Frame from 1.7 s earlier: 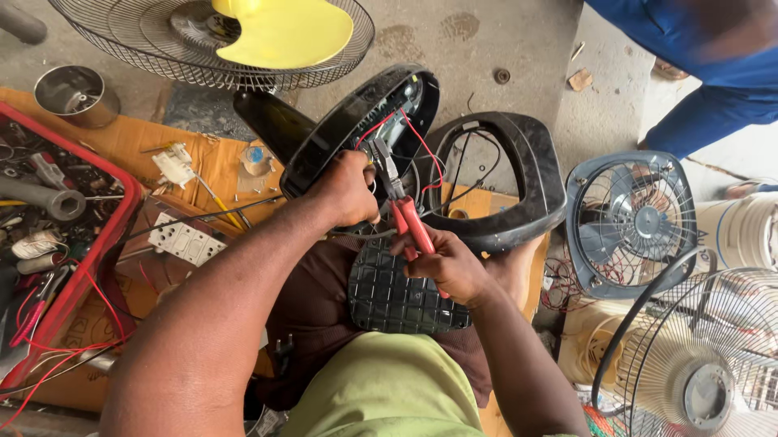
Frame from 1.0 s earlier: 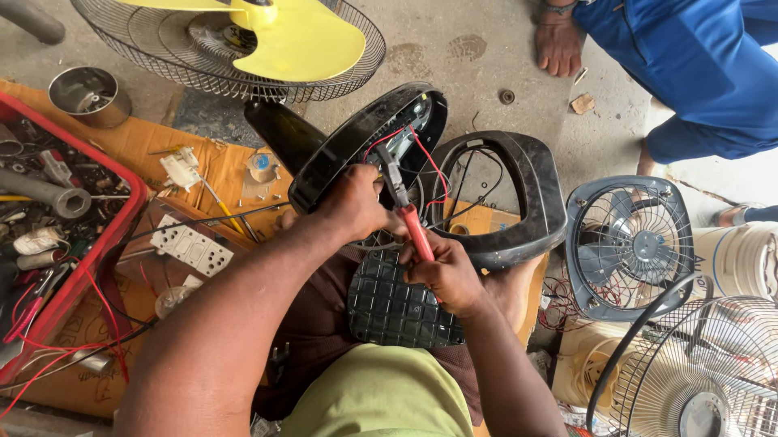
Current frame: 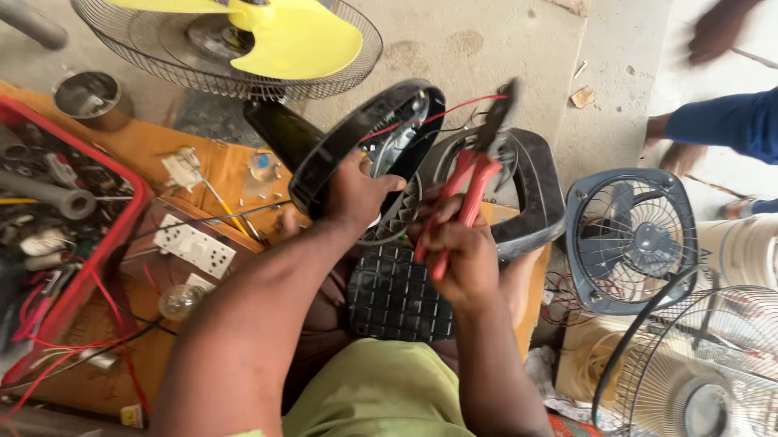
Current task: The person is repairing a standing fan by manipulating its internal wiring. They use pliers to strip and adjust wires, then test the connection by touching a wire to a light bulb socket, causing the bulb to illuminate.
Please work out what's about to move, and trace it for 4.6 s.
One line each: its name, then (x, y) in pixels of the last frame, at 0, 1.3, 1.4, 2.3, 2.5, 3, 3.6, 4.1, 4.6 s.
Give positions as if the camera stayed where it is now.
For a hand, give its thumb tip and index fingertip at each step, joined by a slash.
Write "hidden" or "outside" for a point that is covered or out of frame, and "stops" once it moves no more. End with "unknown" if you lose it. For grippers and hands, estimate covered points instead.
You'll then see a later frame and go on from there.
red-handled combination pliers: (472, 176) (453, 268) (444, 284) (449, 335) (428, 339) (442, 348) stops
red-handled wire stripper: hidden hidden hidden hidden hidden hidden (442, 320) (489, 254) (404, 219)
black fan with yellow blades and open base: (367, 146) (371, 142) (365, 145) (378, 162) (378, 162) (378, 162) (378, 162) (378, 162) (377, 154)
left hand: (402, 182)/(381, 162) (373, 180)/(375, 168) (376, 182)/(374, 164) (135, 259)/(135, 257) (157, 256)/(155, 254) (114, 314)/(109, 304) (415, 342)/(417, 337) (394, 240)/(361, 195) (368, 188)/(354, 167)
right hand: (440, 236)/(445, 213) (490, 338)/(465, 295) (490, 346)/(468, 305) (466, 312)/(471, 294) (477, 328)/(485, 316) (468, 341)/(459, 286) (436, 367)/(407, 303) (451, 257)/(463, 251) (393, 250)/(395, 210)

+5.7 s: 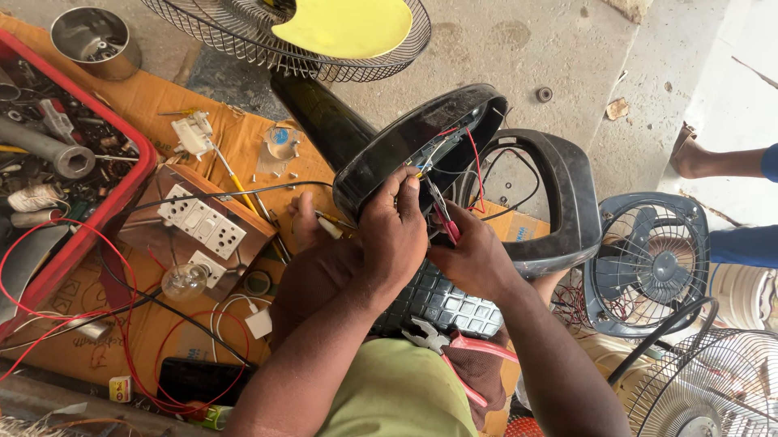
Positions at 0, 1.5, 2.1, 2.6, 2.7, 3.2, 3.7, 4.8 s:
red-handled wire stripper: (444, 214) (506, 255) (446, 343) (443, 334) stops
white capacitor with yellow leads: hidden (420, 221) (411, 256) (410, 250) (407, 257) (404, 255) (394, 256) (398, 279)
left hand: (413, 178)/(419, 170) (421, 219)/(403, 194) (408, 254)/(399, 241) (389, 256)/(392, 251) (386, 257)/(390, 251) (383, 250)/(386, 249) (380, 247)/(389, 251) (392, 264)/(404, 265)
right hand: (427, 250)/(432, 206) (494, 287)/(475, 262) (463, 359)/(459, 337) (414, 219)/(414, 226) (393, 211)/(395, 227) (389, 221)/(391, 235) (400, 222)/(400, 228) (395, 218)/(389, 225)

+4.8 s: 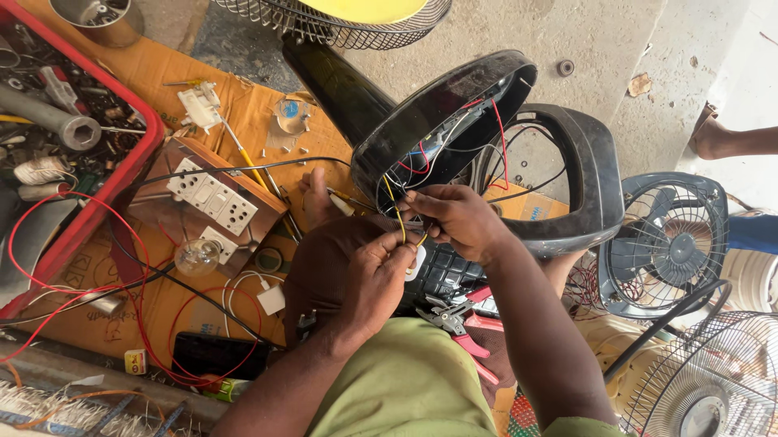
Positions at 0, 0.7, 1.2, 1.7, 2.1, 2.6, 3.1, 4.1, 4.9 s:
white capacitor with yellow leads: (413, 262) (426, 291) (428, 282) (485, 283) (445, 295) (393, 307) (382, 312) (191, 249) (167, 247)
left hand: (410, 246)/(422, 248) (434, 280)/(446, 284) (396, 266)/(416, 264) (168, 270)/(185, 252) (407, 261)/(437, 269) (382, 256)/(401, 238) (411, 279)/(420, 258) (201, 205)/(196, 195) (169, 198)/(167, 200)
right hand: (413, 198)/(406, 206) (412, 186)/(403, 193) (462, 269)/(427, 253) (508, 277)/(470, 273) (481, 297)/(425, 266) (415, 314)/(395, 286) (456, 261)/(448, 237) (496, 262)/(485, 247) (529, 258)/(512, 245)

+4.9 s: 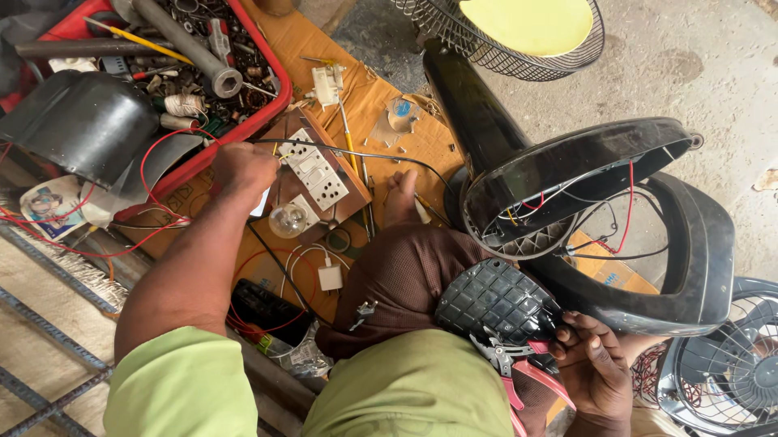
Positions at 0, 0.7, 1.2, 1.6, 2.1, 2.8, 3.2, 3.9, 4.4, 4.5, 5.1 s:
white capacitor with yellow leads: (259, 202) (263, 193) (263, 190) (267, 186) (265, 184) (260, 181) (261, 180) (265, 180) (264, 181) (264, 183) (317, 203)
left hand: (276, 160)/(273, 161) (285, 152)/(281, 155) (278, 145)/(268, 146) (290, 139)/(276, 144) (292, 139)/(278, 144) (289, 141)/(277, 143) (288, 140)/(278, 145) (292, 143)/(280, 144) (292, 142)/(279, 142) (292, 143)/(279, 144) (332, 162)/(331, 156)
right hand: (598, 340)/(583, 319) (596, 338)/(580, 317) (597, 339)/(583, 317) (595, 338)/(581, 318) (592, 338)/(578, 316) (586, 337)/(571, 315) (585, 338)/(571, 317) (586, 337)/(572, 315) (585, 335)/(571, 313) (585, 335)/(572, 314) (541, 360)/(527, 348)

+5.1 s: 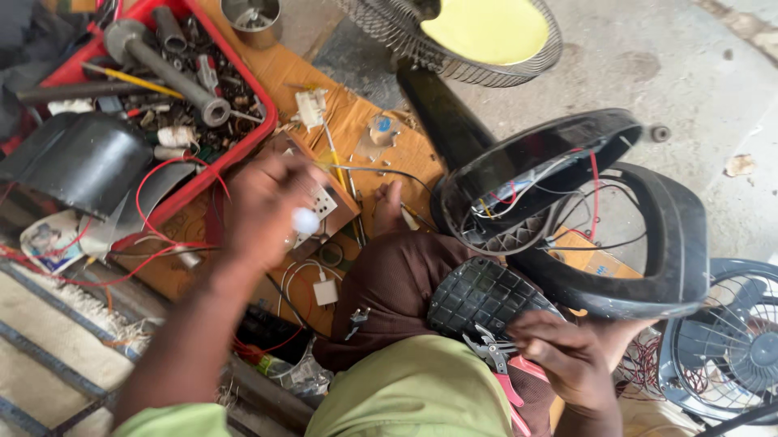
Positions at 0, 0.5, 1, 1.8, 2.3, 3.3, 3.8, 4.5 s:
white capacitor with yellow leads: (303, 221) (477, 347) (472, 344) (459, 355) (454, 323) (434, 357) (415, 358) (266, 240)
left hand: (312, 182)/(311, 176) (500, 312)/(502, 303) (490, 301)/(491, 297) (493, 323)/(505, 313) (493, 330)/(487, 316) (450, 307)/(458, 309) (441, 318)/(451, 304) (281, 208)/(278, 201)
right hand: (533, 345)/(519, 336) (519, 303)/(501, 296) (510, 302)/(505, 298) (522, 313)/(532, 312) (518, 322)/(533, 326) (495, 297)/(487, 288) (488, 285)/(480, 292) (545, 297)/(531, 280)

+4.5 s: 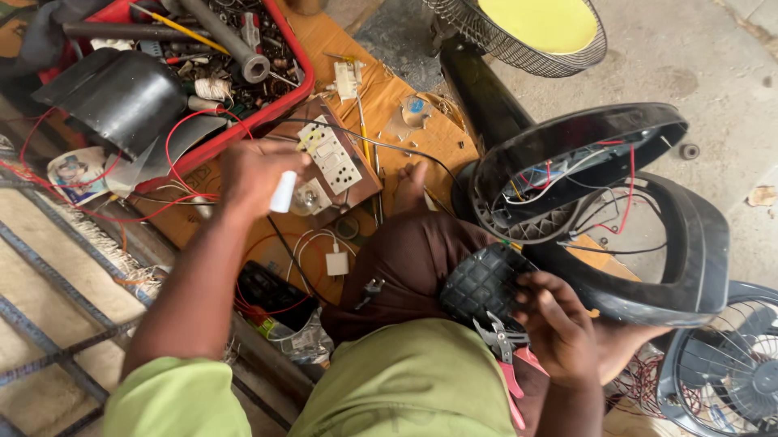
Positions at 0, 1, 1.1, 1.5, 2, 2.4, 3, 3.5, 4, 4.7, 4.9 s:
white capacitor with yellow leads: (283, 191) (276, 167) (276, 167) (281, 168) (280, 167) (276, 169) (281, 165) (278, 166) (279, 165) (270, 171) (323, 157)
left hand: (304, 162)/(301, 155) (296, 143)/(287, 137) (296, 141)/(287, 136) (298, 139)/(292, 137) (295, 135)/(291, 135) (284, 127)/(280, 130) (295, 126)/(293, 126) (293, 128)/(289, 129) (293, 126)/(290, 127) (288, 121)/(288, 120) (350, 139)/(346, 141)
right hand: (548, 296)/(537, 278) (564, 308)/(554, 287) (563, 308)/(554, 287) (563, 311)/(553, 290) (564, 312)/(554, 292) (564, 311)/(555, 290) (561, 308)/(551, 288) (560, 307)/(551, 288) (558, 306)/(549, 287) (542, 308)/(530, 297) (479, 272)/(462, 275)

